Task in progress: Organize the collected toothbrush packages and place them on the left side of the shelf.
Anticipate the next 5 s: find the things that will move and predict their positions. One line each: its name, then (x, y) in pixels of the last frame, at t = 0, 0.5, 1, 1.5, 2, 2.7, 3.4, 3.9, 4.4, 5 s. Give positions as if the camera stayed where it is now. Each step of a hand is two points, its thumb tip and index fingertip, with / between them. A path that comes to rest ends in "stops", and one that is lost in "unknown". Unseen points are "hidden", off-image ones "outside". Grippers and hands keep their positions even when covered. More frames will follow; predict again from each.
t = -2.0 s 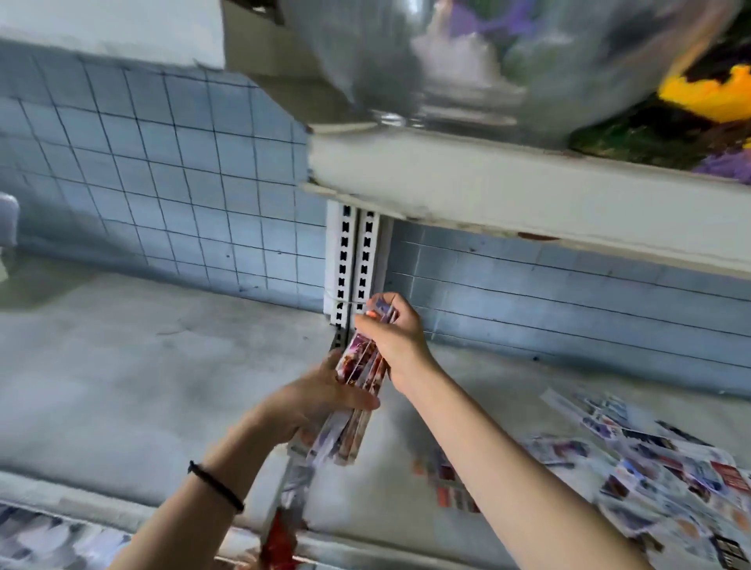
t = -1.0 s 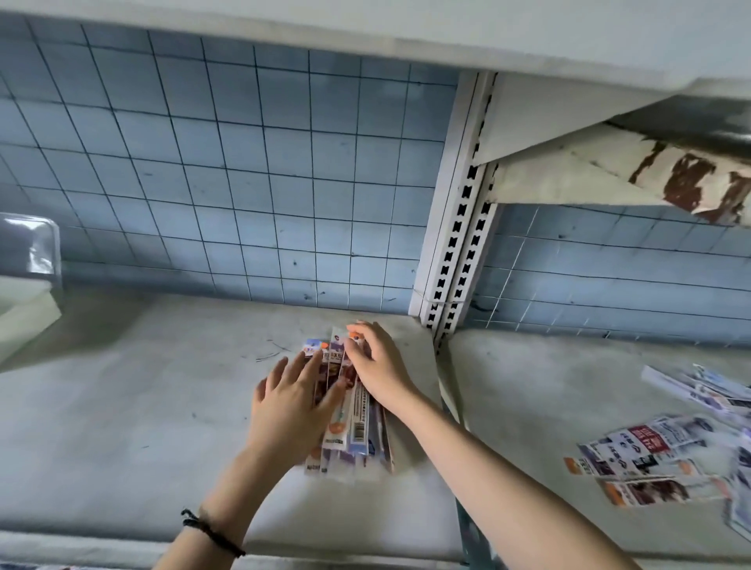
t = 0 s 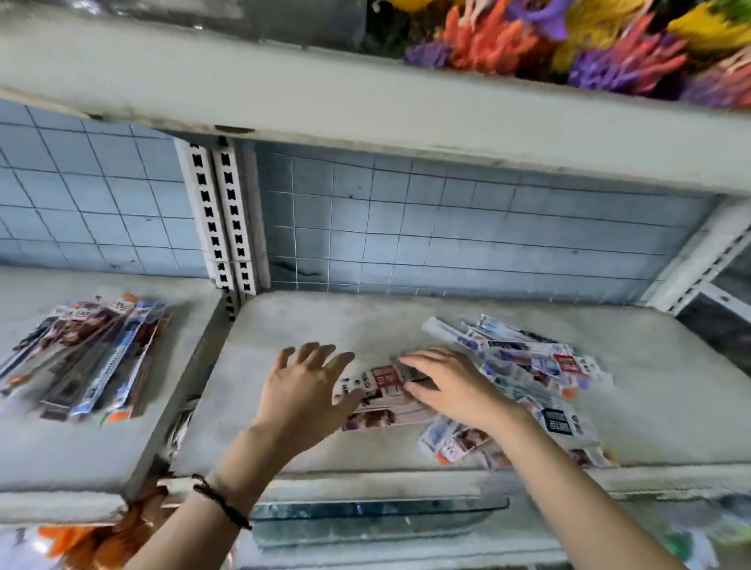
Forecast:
bunch of toothbrush packages with red labels: (378, 382) (381, 331) (374, 320) (340, 302) (272, 313) (332, 330) (342, 307) (339, 308) (412, 299) (431, 322)
pair of orange-tipped toothbrush packages: (381, 417) (381, 417) (381, 417) (381, 417) (359, 389) (368, 330) (361, 318) (363, 322) (467, 300) (504, 339)
left hand: (362, 392)/(349, 359) (344, 341)/(328, 311) (381, 293)/(389, 298) (349, 278)/(362, 275) (278, 274)/(296, 275) (341, 307)/(361, 312) (372, 305)/(380, 309) (374, 312)/(380, 322) (477, 302)/(473, 313) (515, 326)/(516, 335)
right hand: (404, 382)/(394, 351) (406, 347)/(407, 332) (364, 333)/(367, 322) (353, 330)/(357, 336) (366, 399)/(358, 371) (362, 330)/(375, 331) (355, 359)/(368, 360) (460, 350)/(462, 337) (534, 367)/(524, 339) (543, 362)/(542, 356)

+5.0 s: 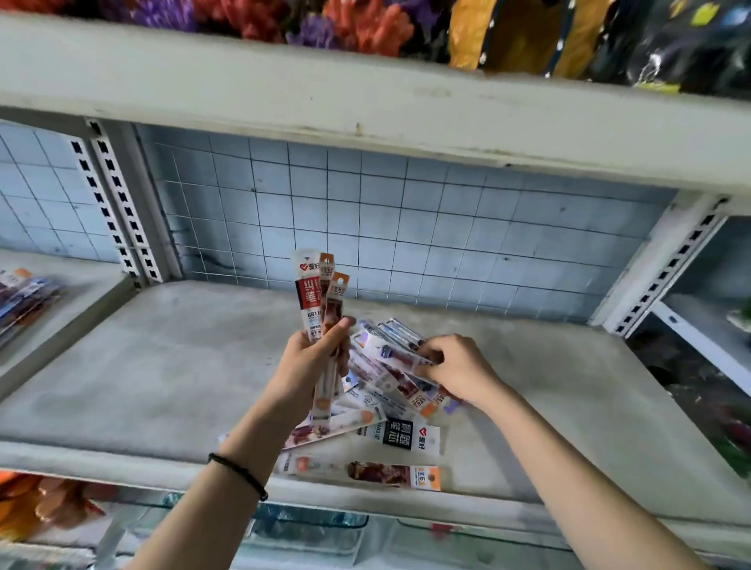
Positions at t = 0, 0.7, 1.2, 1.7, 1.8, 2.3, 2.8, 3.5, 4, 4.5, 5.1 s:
bunch of toothbrush packages with red labels: (312, 320) (363, 322) (355, 317) (346, 304) (342, 306) (319, 312) (312, 311) (306, 316) (315, 315) (322, 318) (390, 328)
pair of orange-tipped toothbrush packages: (332, 335) (385, 345) hidden hidden hidden hidden hidden hidden hidden hidden hidden
red-label toothbrush package: (401, 356) (435, 354) (450, 321) (423, 330) (394, 320) (338, 308) (328, 304) (318, 310) (326, 309) (334, 312) (399, 321)
bunch of blue toothbrush packages: hidden hidden hidden hidden hidden (415, 360) (401, 365) (405, 365) (411, 367) (420, 336) (438, 306)
left hand: (350, 323)/(354, 333) (395, 330)/(403, 326) (389, 302)/(409, 321) (385, 314)/(380, 319) (386, 307)/(383, 316) (349, 306)/(349, 316) (340, 303)/(341, 314) (332, 308)/(334, 320) (340, 309)/(341, 319) (352, 314)/(349, 329) (418, 331)/(419, 338)
right hand: (411, 369)/(413, 364) (423, 338)/(423, 342) (447, 319)/(449, 327) (453, 337)/(462, 329) (431, 347)/(437, 339) (423, 350)/(436, 348) (376, 361)/(401, 349) (386, 374)/(411, 351) (403, 376)/(415, 359) (402, 334)/(410, 331) (429, 285)/(420, 288)

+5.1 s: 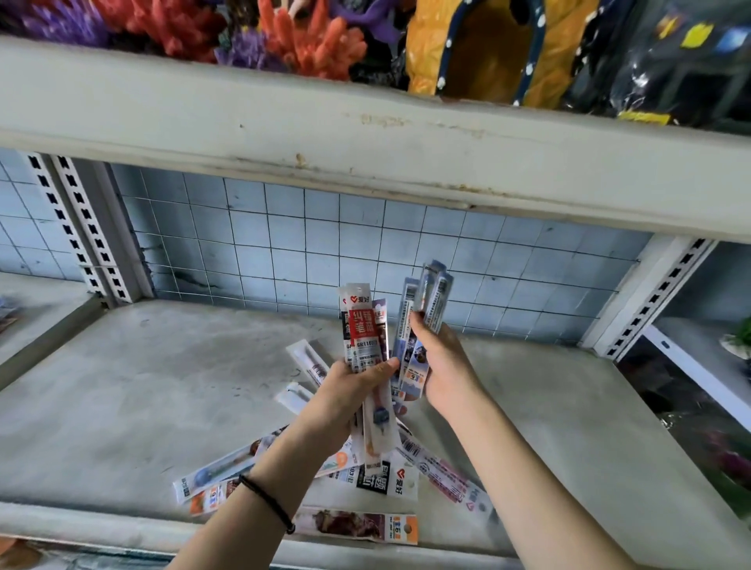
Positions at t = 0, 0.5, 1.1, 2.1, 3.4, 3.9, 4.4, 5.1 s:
bunch of toothbrush packages with red labels: (366, 358) (356, 364) (332, 374) (318, 360) (324, 368) (334, 369) (309, 365) (320, 377)
red-label toothbrush package: (370, 358) (362, 358) (335, 374) hidden hidden hidden hidden hidden
bunch of blue toothbrush packages: (419, 333) (401, 362) (416, 332) (337, 353) (333, 367) (343, 371) (318, 367) (329, 381)
white and pink toothbrush packages: (437, 468) (437, 468) (437, 468) (437, 468) (444, 426) (453, 440) (411, 414) (447, 349)
left hand: (396, 362)/(398, 370) (389, 391)/(384, 380) (363, 363)/(375, 359) (335, 328)/(345, 338) (356, 350)/(361, 351) (371, 367)/(367, 366) (347, 358)/(335, 355) (352, 366)/(353, 360)
right hand: (409, 311)/(401, 313) (404, 326)/(399, 334) (451, 331)/(457, 337) (367, 385)/(370, 375) (411, 394)/(409, 389) (405, 414)/(407, 406) (408, 370)/(408, 403) (450, 345)/(448, 347)

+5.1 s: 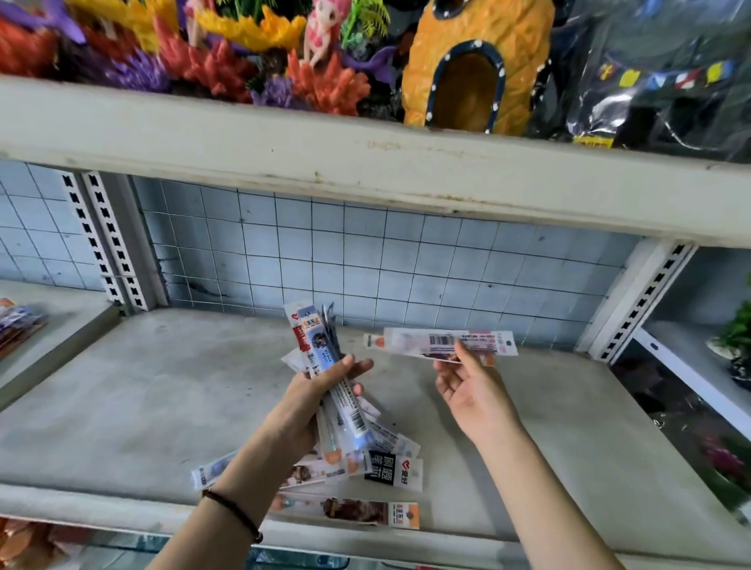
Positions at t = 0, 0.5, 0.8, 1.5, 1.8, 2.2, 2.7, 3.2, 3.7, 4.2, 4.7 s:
bunch of toothbrush packages with red labels: (327, 374) (358, 379) (341, 381) (254, 359) (269, 358) (309, 353) (283, 348) (282, 362) (290, 367) (368, 376) (393, 349)
bunch of blue toothbrush packages: (336, 378) (362, 385) (342, 387) (262, 359) (276, 360) (318, 353) hidden hidden hidden hidden hidden
white and pink toothbrush packages: (444, 344) (395, 373) (368, 367) hidden hidden hidden hidden hidden hidden hidden hidden
pair of white toothbrush packages: (381, 433) (381, 433) (381, 433) (361, 397) (380, 388) (384, 374) (342, 367) (354, 350) (430, 356) (406, 352) hidden
left hand: (357, 363)/(358, 359) (388, 385)/(380, 373) (371, 390)/(370, 376) (285, 353)/(280, 351) (297, 356)/(293, 357) (338, 345)/(344, 348) (317, 337)/(307, 335) (323, 343)/(321, 348) (319, 347)/(315, 356) (402, 375)/(403, 371) (418, 370)/(412, 355)
right hand: (448, 344)/(446, 347) (394, 370)/(393, 346) (364, 363)/(363, 337) (348, 413)/(355, 388) (357, 393)/(371, 393) (370, 350)/(380, 377) (365, 402)/(368, 394) (390, 361)/(393, 355) (450, 335)/(453, 332) (396, 339)/(394, 317) (401, 287)/(415, 258)

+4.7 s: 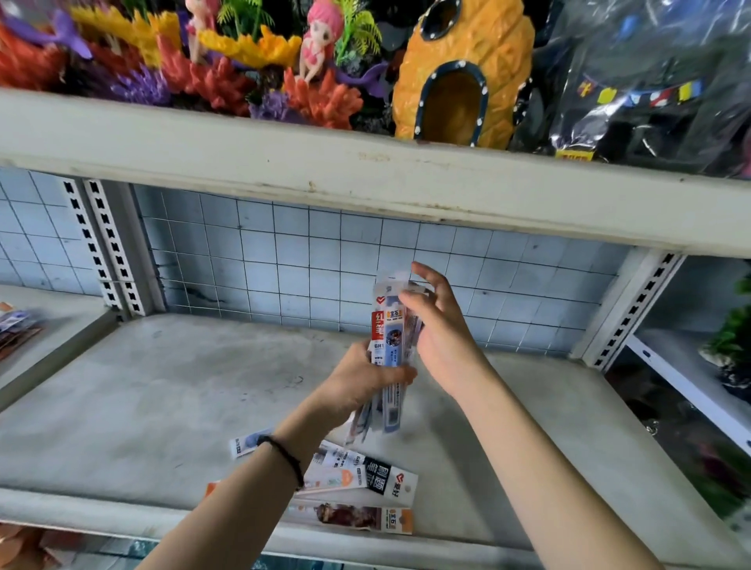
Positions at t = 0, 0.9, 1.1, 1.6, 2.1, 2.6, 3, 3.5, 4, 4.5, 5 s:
bunch of toothbrush packages with red labels: (387, 355) (274, 330) (263, 340) (269, 335) (257, 335) (261, 349) (274, 358) (302, 369) (315, 369) (268, 371) (309, 372)
black-label toothbrush package: (361, 470) (361, 470) (361, 470) (375, 453) (387, 438) (398, 424) (404, 431) (400, 398) (377, 442) (342, 355) (409, 365)
orange-tipped toothbrush package: (319, 481) (319, 481) (319, 481) (307, 434) (330, 392) (371, 386) (374, 387) (387, 344) hidden hidden hidden
orange-tipped toothbrush package: (343, 515) (343, 515) (343, 515) (363, 472) (353, 432) (384, 423) (390, 427) (379, 383) (350, 412) (321, 369) (377, 360)
blue toothbrush package: (252, 443) (252, 443) (252, 443) (293, 420) (336, 384) (349, 384) (349, 388) (368, 325) hidden hidden hidden
left hand: (411, 375)/(405, 361) (310, 346)/(298, 333) (298, 356)/(286, 343) (301, 345)/(292, 337) (288, 341)/(281, 334) (291, 354)/(286, 347) (304, 366)/(298, 358) (341, 372)/(333, 358) (350, 370)/(346, 361) (301, 347)/(300, 359) (345, 369)/(350, 355)
right hand: (395, 293)/(409, 265) (360, 396)/(357, 371) (335, 492)/(322, 410) (348, 460)/(331, 417) (337, 438)/(329, 390) (378, 402)/(395, 362) (383, 420)/(385, 405) (382, 382)/(378, 374) (348, 422)/(348, 411) (375, 389)/(357, 380) (395, 365)/(399, 366)

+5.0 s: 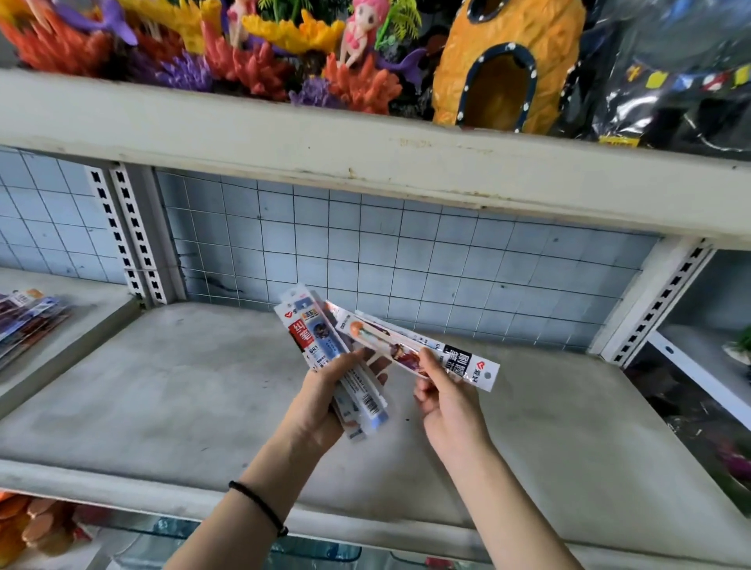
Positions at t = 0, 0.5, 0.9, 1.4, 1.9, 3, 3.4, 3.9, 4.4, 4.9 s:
bunch of toothbrush packages with red labels: (332, 361) (312, 363) (373, 382) (368, 363) (377, 357) (351, 354) (362, 355) (383, 359) (363, 360) (373, 359)
black-label toothbrush package: (434, 355) (440, 361) (406, 354) (394, 333) (403, 319) (355, 332) (376, 336) (403, 341) (431, 346) (414, 336)
orange-tipped toothbrush package: (399, 350) (405, 373) (406, 388) (399, 374) (404, 368) (407, 330) (386, 356) (419, 360) (440, 374) (425, 366)
left hand: (368, 358)/(371, 344) (348, 360)/(348, 368) (408, 397)/(424, 393) (404, 391)/(406, 364) (411, 382)/(413, 356) (382, 360)/(379, 339) (399, 368)/(393, 356) (406, 372)/(407, 357) (381, 363)/(384, 349) (408, 371)/(396, 347)
right hand: (416, 355)/(420, 357) (442, 370)/(442, 368) (402, 368)/(403, 349) (396, 344)/(400, 337) (416, 309)/(415, 312) (414, 373)/(413, 366) (390, 396)/(393, 399) (396, 334)/(395, 329) (424, 340)/(414, 320) (410, 328)/(399, 320)

